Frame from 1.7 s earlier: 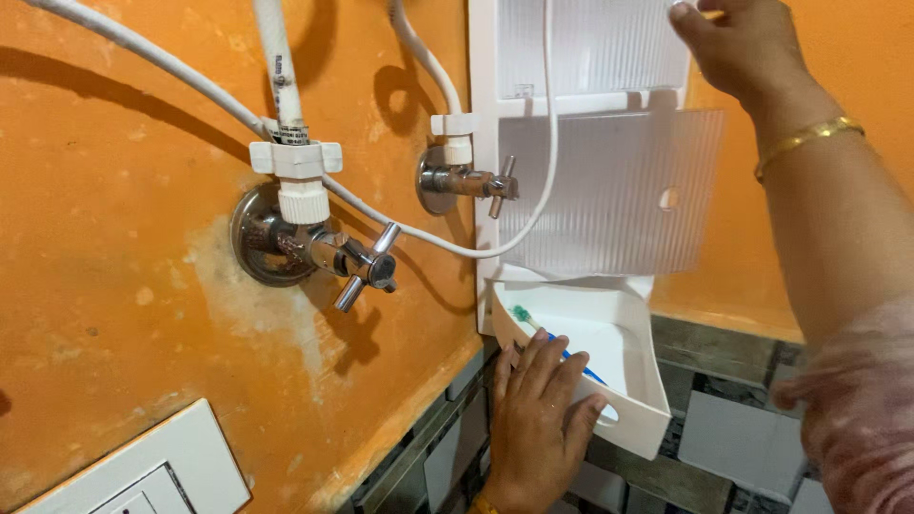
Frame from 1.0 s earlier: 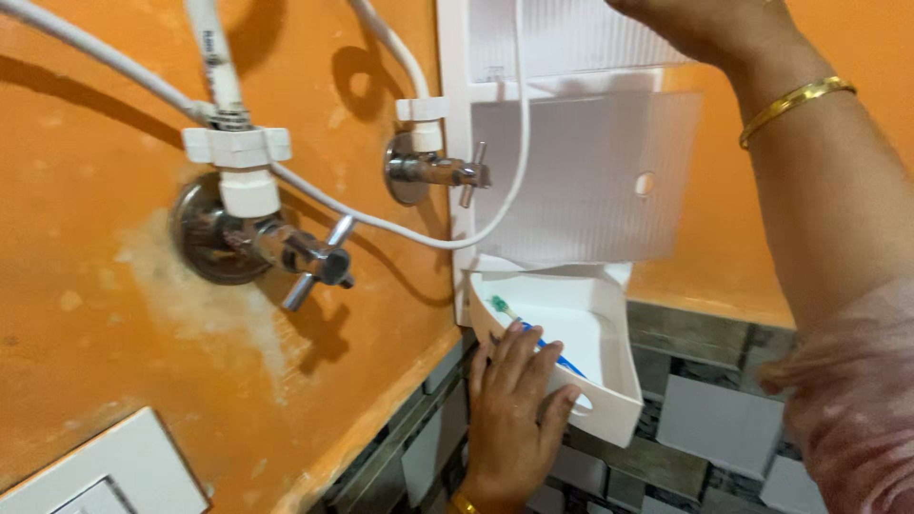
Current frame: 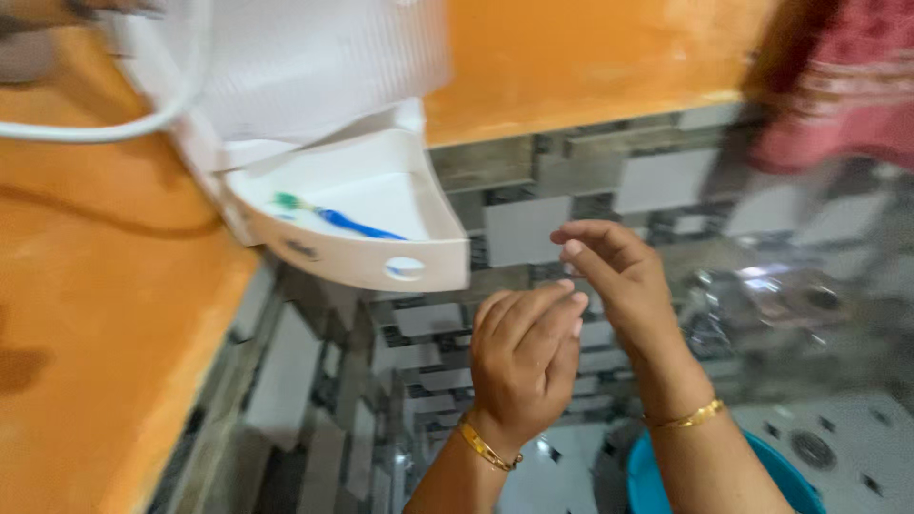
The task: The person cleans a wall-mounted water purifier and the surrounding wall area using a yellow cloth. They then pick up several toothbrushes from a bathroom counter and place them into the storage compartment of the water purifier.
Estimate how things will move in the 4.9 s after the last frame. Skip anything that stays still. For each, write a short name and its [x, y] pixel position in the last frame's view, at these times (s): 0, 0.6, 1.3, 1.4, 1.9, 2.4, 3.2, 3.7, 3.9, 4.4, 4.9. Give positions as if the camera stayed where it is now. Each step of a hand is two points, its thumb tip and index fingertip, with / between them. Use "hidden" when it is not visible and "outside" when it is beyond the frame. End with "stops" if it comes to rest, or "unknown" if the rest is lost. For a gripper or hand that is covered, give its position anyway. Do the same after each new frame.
left hand: [573, 322]/[579, 298] outside outside outside unknown
right hand: [570, 247]/[563, 230] outside outside outside unknown

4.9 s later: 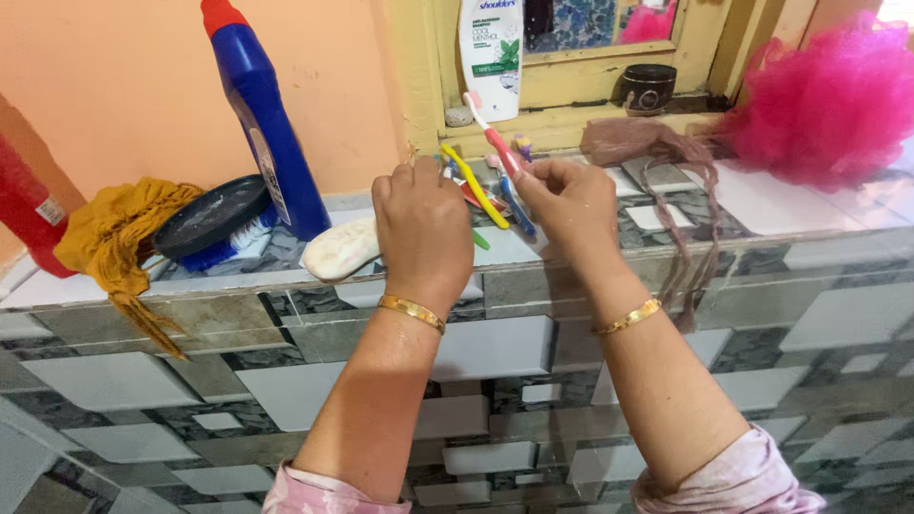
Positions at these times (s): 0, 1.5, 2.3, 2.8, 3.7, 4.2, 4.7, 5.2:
blue toothbrush with white pattern: hidden [240, 355] outside hidden hidden hidden hidden hidden
red and white toothbrush: [501, 148] [262, 365] outside hidden hidden hidden hidden hidden
left hand: [451, 197]/[452, 200] [252, 482]/[267, 461] outside unknown
right hand: [519, 177]/[523, 179] [297, 422]/[283, 422] outside unknown

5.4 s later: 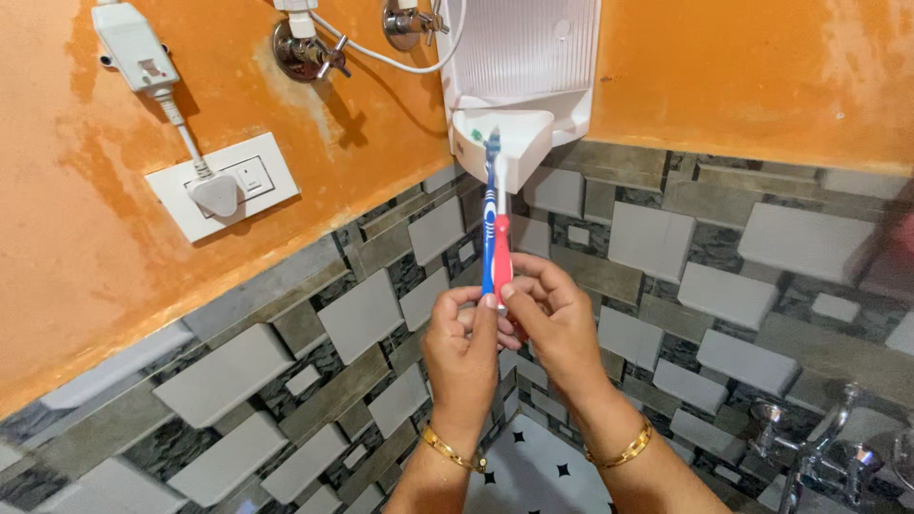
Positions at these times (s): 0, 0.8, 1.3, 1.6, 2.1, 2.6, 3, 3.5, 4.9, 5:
blue toothbrush with white pattern: [490, 216] [476, 117] [485, 132] [490, 140] [497, 151] [497, 151] [497, 151] hidden hidden hidden
red and white toothbrush: [501, 236] [517, 132] [513, 141] [510, 146] [507, 154] [507, 154] [507, 154] hidden hidden hidden
left hand: [491, 299]/[488, 293] [478, 145]/[473, 151] [501, 138]/[501, 137] [507, 135]/[495, 136] [497, 134]/[490, 136] [477, 179]/[478, 177] [468, 223]/[473, 220] [513, 268]/[522, 264] unknown
right hand: [507, 288]/[502, 263] [529, 146]/[533, 134] [512, 132]/[520, 125] [511, 137]/[521, 131] [526, 126]/[527, 122] [548, 160]/[543, 155] [511, 224]/[507, 219] [536, 294]/[536, 288] unknown

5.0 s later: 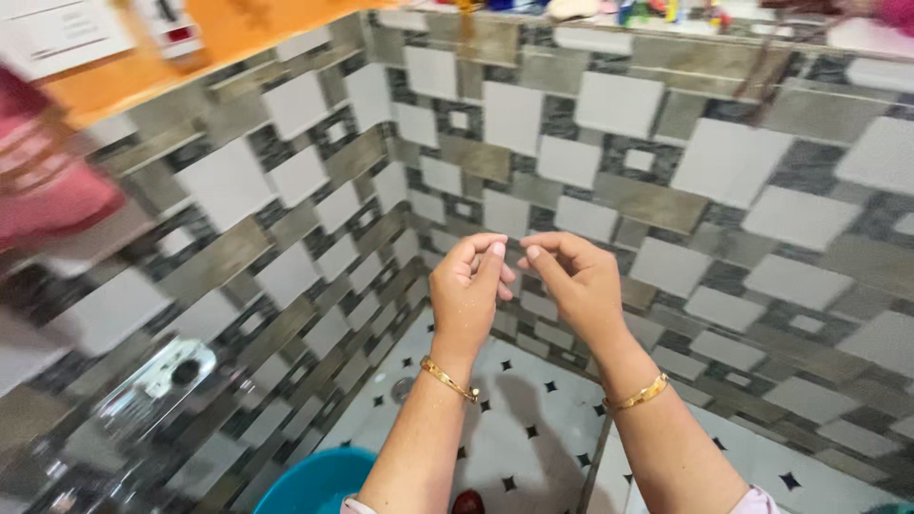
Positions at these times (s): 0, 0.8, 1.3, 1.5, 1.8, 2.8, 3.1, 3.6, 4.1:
yellow toothbrush: hidden [712, 9] [712, 9] [712, 9] outside outside [553, 44] [427, 88] [253, 170]
blue and white toothbrush with pink bristles: hidden [725, 6] [725, 6] [725, 6] outside outside [574, 35] [436, 89] [231, 184]
left hand: [499, 247]/[506, 241] [648, 101]/[653, 94] [665, 18]/[664, 14] [691, 9]/[687, 7] [702, 9]/[700, 7] [644, 39]/[640, 40] [571, 84]/[570, 91] [448, 130]/[448, 132] [274, 218]/[276, 216]
right hand: [534, 251]/[527, 245] [717, 92]/[720, 85] [733, 0]/outside [713, 18]/[731, 10] [713, 22]/[735, 15] [685, 20]/outside [588, 82]/[580, 60] [468, 143]/[455, 113] [319, 240]/[290, 210]

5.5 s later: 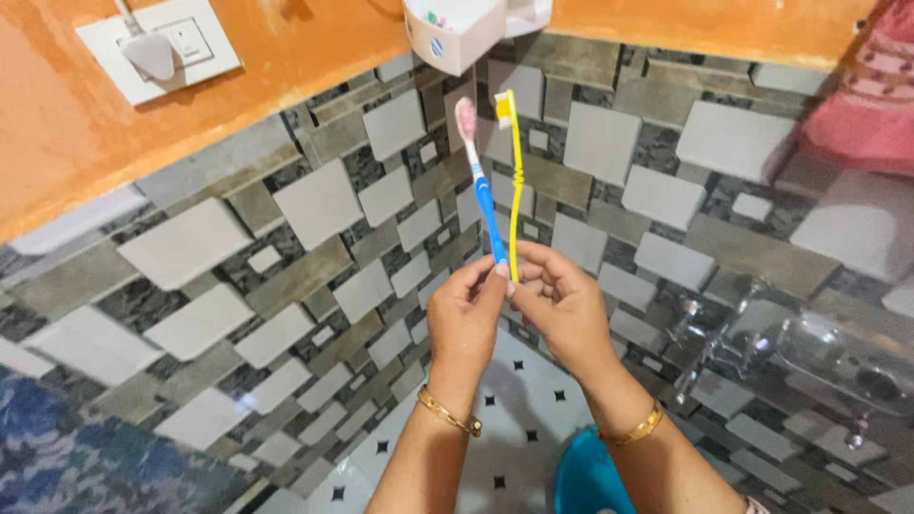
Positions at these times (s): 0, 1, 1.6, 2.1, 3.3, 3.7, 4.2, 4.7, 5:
yellow toothbrush: [517, 183] [481, 14] [453, 29] [432, 39] [432, 39] [432, 39] hidden hidden hidden
blue and white toothbrush with pink bristles: [483, 190] [410, 15] [416, 30] [420, 42] [420, 42] hidden hidden hidden hidden
left hand: [502, 270]/[503, 259] [408, 40]/[399, 40] [439, 39]/[438, 36] [448, 52]/[434, 40] [465, 145]/[467, 139] [509, 194]/[517, 189] [844, 381]/[864, 375] unknown
right hand: [512, 288]/[514, 247] [503, 36]/[501, 28] [450, 32]/[456, 30] [461, 28]/[465, 22] [486, 145]/[485, 141] [522, 202]/[524, 196] [858, 397]/[856, 386] unknown

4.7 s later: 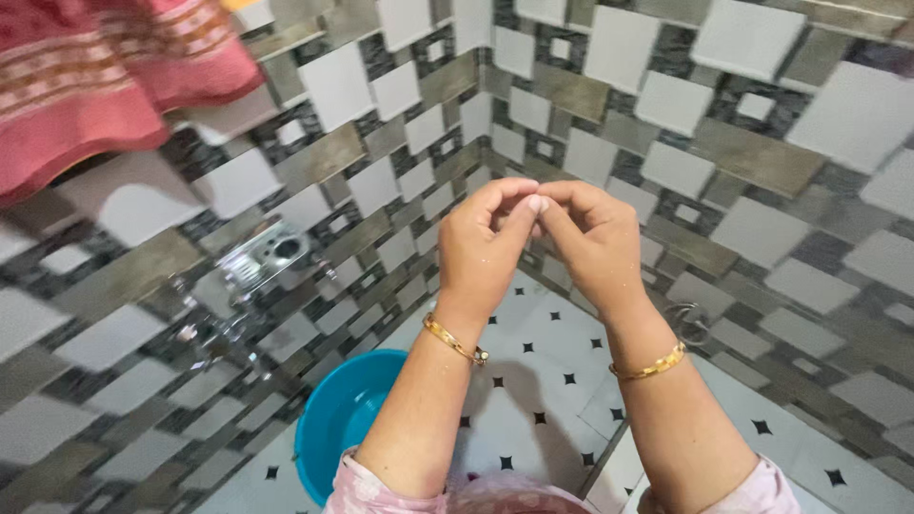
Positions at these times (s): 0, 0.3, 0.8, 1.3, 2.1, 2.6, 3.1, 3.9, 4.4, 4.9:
white toothbrush with blue stripes: hidden hidden hidden outside outside outside outside outside outside [433, 38]
green toothbrush: hidden hidden hidden outside outside outside outside outside outside [427, 17]
left hand: [533, 202]/[534, 189] [670, 176]/[672, 169] [767, 94]/[771, 85] [815, 10]/outside outside outside outside outside [579, 42]/[582, 41] [434, 91]/[446, 83]
right hand: [539, 202]/[529, 198] [674, 183]/[663, 181] [776, 97]/[772, 92] outside outside outside outside outside [627, 46]/[607, 45] [467, 97]/[444, 98]

